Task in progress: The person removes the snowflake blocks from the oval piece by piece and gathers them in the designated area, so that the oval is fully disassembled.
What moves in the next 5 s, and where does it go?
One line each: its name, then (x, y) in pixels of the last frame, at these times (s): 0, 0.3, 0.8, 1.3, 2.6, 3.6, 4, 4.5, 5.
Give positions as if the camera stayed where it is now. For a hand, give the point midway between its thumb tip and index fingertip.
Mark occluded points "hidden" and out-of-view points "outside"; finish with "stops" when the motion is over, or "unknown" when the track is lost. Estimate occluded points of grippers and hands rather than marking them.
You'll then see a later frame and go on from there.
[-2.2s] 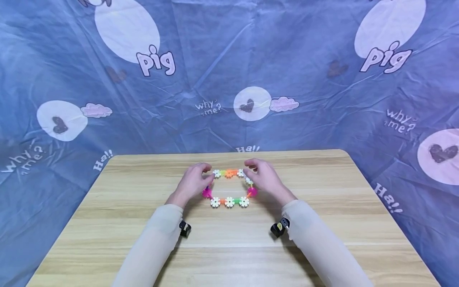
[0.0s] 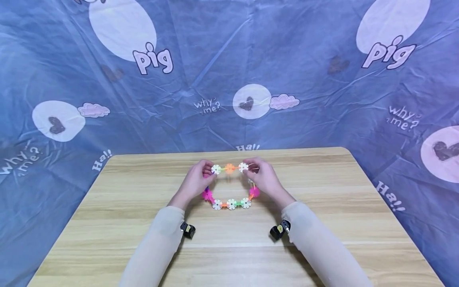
orange snowflake block: (235, 167) (234, 167) (237, 169) (238, 170) (236, 175) (235, 177) (235, 179) stops
white snowflake block: (243, 167) (244, 166) (247, 169) (248, 170) (246, 175) (244, 176) (244, 178) stops
left hand: (218, 172) (219, 170) (220, 172) (221, 173) (235, 179) (234, 182) (233, 183) stops
right hand: (248, 167) (248, 167) (245, 168) (243, 171) (241, 178) (238, 180) (238, 181) stops

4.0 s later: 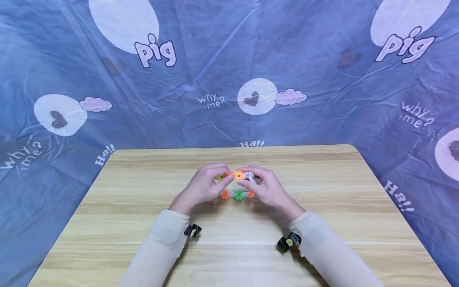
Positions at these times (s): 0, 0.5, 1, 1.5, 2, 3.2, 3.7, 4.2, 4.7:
left hand: (237, 181) (237, 181) (235, 183) (235, 182) (233, 178) (230, 168) (233, 172) (236, 174) (236, 180)

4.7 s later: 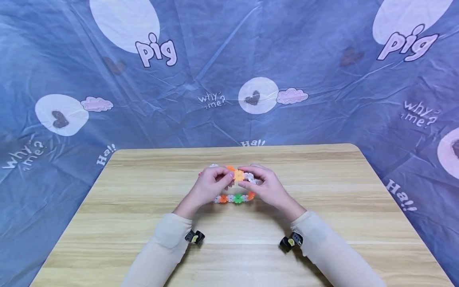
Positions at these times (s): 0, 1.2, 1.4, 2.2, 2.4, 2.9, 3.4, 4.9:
orange snowflake block: (238, 175) (235, 177) (234, 177) (232, 175) (231, 176) (228, 175) (213, 172) (171, 172)
left hand: (238, 180) (239, 181) (238, 181) (236, 179) (235, 179) (231, 178) (215, 172) (170, 174)

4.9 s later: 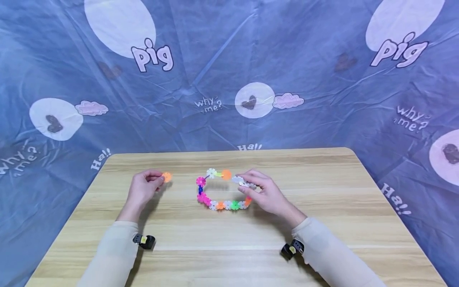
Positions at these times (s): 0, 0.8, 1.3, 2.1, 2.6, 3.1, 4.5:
orange snowflake block: (167, 177) (159, 182) stops
left hand: (166, 178) (157, 183) (156, 183) (165, 177) (182, 174) (197, 175) (231, 182)

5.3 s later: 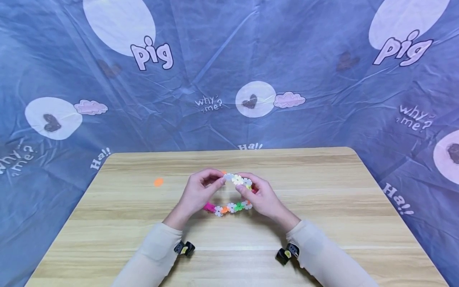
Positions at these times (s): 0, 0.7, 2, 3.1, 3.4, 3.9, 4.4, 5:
white snowflake block: (229, 178) (227, 179) (218, 176) (194, 173) (189, 173) (180, 173) (173, 173) (170, 178)
left hand: (229, 180) (233, 180) (223, 177) (193, 174) (188, 173) (179, 173) (171, 175) (168, 179)

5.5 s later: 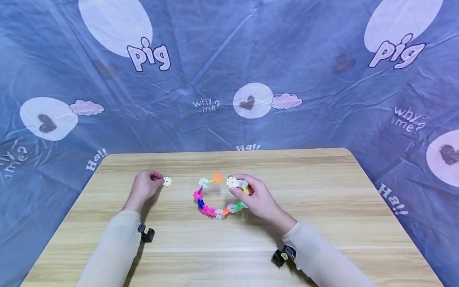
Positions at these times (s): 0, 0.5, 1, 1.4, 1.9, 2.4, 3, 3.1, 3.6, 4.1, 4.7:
left hand: (165, 182) (168, 179) (180, 179) (194, 181) (203, 183) (213, 184) (223, 185) (224, 185) (230, 185) (226, 186) (222, 183)

